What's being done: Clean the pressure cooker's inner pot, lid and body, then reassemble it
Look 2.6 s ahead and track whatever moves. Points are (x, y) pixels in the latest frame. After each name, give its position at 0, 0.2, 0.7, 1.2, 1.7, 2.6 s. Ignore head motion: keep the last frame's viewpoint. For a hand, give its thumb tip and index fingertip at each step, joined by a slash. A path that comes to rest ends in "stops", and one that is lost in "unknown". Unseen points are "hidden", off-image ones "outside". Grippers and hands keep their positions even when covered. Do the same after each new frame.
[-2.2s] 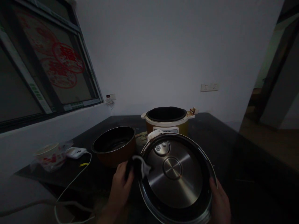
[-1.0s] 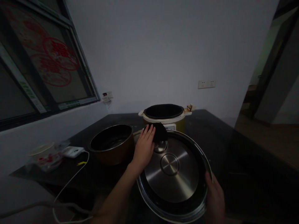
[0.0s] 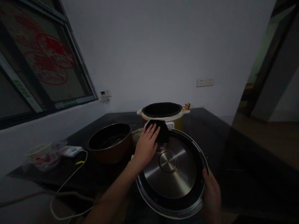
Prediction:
black and grey cleaning cloth: (160, 131) (167, 131) (151, 139) (149, 140) (163, 132) (135, 148)
left hand: (154, 141)/(160, 128) (158, 140)/(167, 128) (140, 146)/(150, 136) (139, 151)/(146, 136) (152, 141)/(163, 129) (133, 159)/(135, 149)

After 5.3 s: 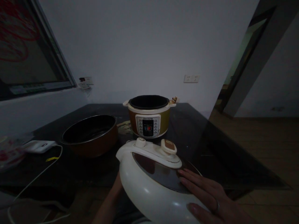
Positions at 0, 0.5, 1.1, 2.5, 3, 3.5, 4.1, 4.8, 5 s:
white and steel pressure cooker lid: (161, 177) (164, 173) (161, 173) (167, 178) (170, 175) (171, 174) stops
black and grey cleaning cloth: hidden hidden (122, 183) outside outside (115, 168) (132, 166) (135, 151) (134, 166)
right hand: (192, 205)/(185, 183) (195, 193)/(188, 173) (186, 195)/(172, 188) (207, 197)/(185, 178) (209, 182)/(189, 167) (206, 179)/(194, 171) (203, 179)/(193, 169) (202, 178)/(194, 169) (202, 178)/(195, 171)

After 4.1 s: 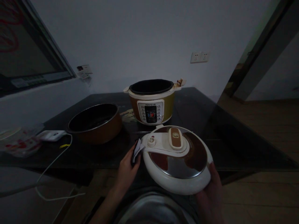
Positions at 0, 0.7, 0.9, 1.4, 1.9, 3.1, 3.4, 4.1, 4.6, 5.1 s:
black and grey cleaning cloth: (137, 151) (139, 137) (139, 151) (141, 154) (143, 137) (155, 129) (153, 131) (160, 169) (142, 160) (158, 173)
left hand: (141, 156)/(139, 145) (144, 140)/(145, 136) (140, 156)/(140, 144) (141, 159)/(142, 144) (145, 141)/(145, 133) (154, 131)/(157, 133) (151, 133)/(154, 132) (163, 185)/(170, 163) (144, 165)/(139, 148) (164, 189)/(164, 167)
right hand: (208, 162)/(198, 153) (207, 161)/(199, 153) (208, 161)/(201, 154) (207, 161)/(200, 154) (205, 162)/(200, 155) (204, 162)/(199, 154) (204, 162)/(199, 154) (203, 162)/(197, 155) (201, 163)/(196, 155) (204, 161)/(196, 154)

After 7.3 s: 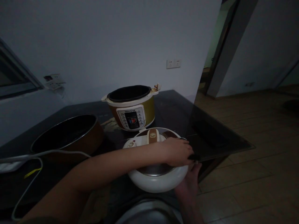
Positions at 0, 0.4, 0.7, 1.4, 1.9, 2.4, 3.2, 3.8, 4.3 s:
black and grey cleaning cloth: (189, 152) (187, 145) (190, 161) (182, 133) (154, 124) (159, 121) (189, 144) (156, 123) (152, 124)
left hand: (193, 161)/(191, 155) (187, 148)/(187, 144) (189, 179)/(194, 168) (182, 135)/(178, 138) (155, 127)/(155, 130) (161, 122)/(159, 130) (192, 158)/(195, 151) (158, 125)/(158, 125) (154, 127)/(153, 125)
right hand: (200, 157)/(182, 150) (200, 158)/(180, 149) (199, 158)/(191, 154) (194, 156)/(182, 152) (195, 153)/(182, 151) (190, 153)/(181, 150) (201, 150)/(184, 145) (192, 149)/(180, 147) (189, 149)/(183, 148)

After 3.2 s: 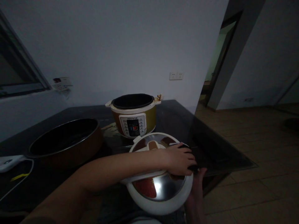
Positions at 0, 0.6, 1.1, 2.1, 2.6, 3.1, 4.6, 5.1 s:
black and grey cleaning cloth: (190, 158) (157, 132) (153, 133) (131, 142) (127, 151) (127, 142) (124, 160) (130, 152)
left hand: (193, 174)/(196, 165) (159, 135)/(159, 135) (155, 136)/(154, 135) (130, 143)/(135, 145) (127, 154)/(129, 159) (126, 143)/(132, 142) (123, 167)/(128, 156) (130, 159)/(136, 150)
right hand: (203, 166)/(185, 158) (193, 164)/(181, 160) (190, 163)/(183, 161) (190, 166)/(187, 164) (190, 165)/(186, 163) (190, 167)/(187, 165) (188, 165)/(184, 163) (188, 165)/(183, 162)

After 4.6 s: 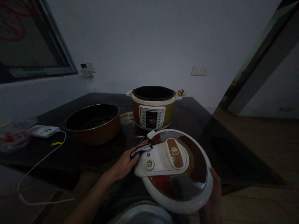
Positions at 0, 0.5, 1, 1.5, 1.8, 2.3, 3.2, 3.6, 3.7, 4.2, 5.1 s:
white and steel pressure cooker lid: (175, 169) (175, 169) (176, 166) (175, 167) (175, 167) (174, 164) stops
black and grey cleaning cloth: (142, 149) (149, 143) (141, 140) (136, 146) (155, 141) (172, 128) (154, 139) (170, 128) (175, 127) (192, 132) (146, 146)
left hand: (141, 155)/(145, 146) (148, 149)/(154, 142) (143, 144)/(142, 150) (134, 148)/(132, 157) (152, 148)/(158, 139) (171, 132)/(176, 129) (151, 144)/(157, 135) (169, 130)/(173, 128) (172, 129)/(175, 130) (191, 133)/(192, 135) (141, 153)/(150, 143)
right hand: (208, 168)/(202, 165) (207, 168)/(201, 164) (207, 167)/(201, 163) (206, 167)/(201, 163) (205, 167)/(200, 162) (204, 163)/(199, 158) (200, 154)/(193, 151) (199, 153)/(193, 151) (201, 153)/(193, 151) (205, 151)/(192, 149) (205, 152)/(193, 149)

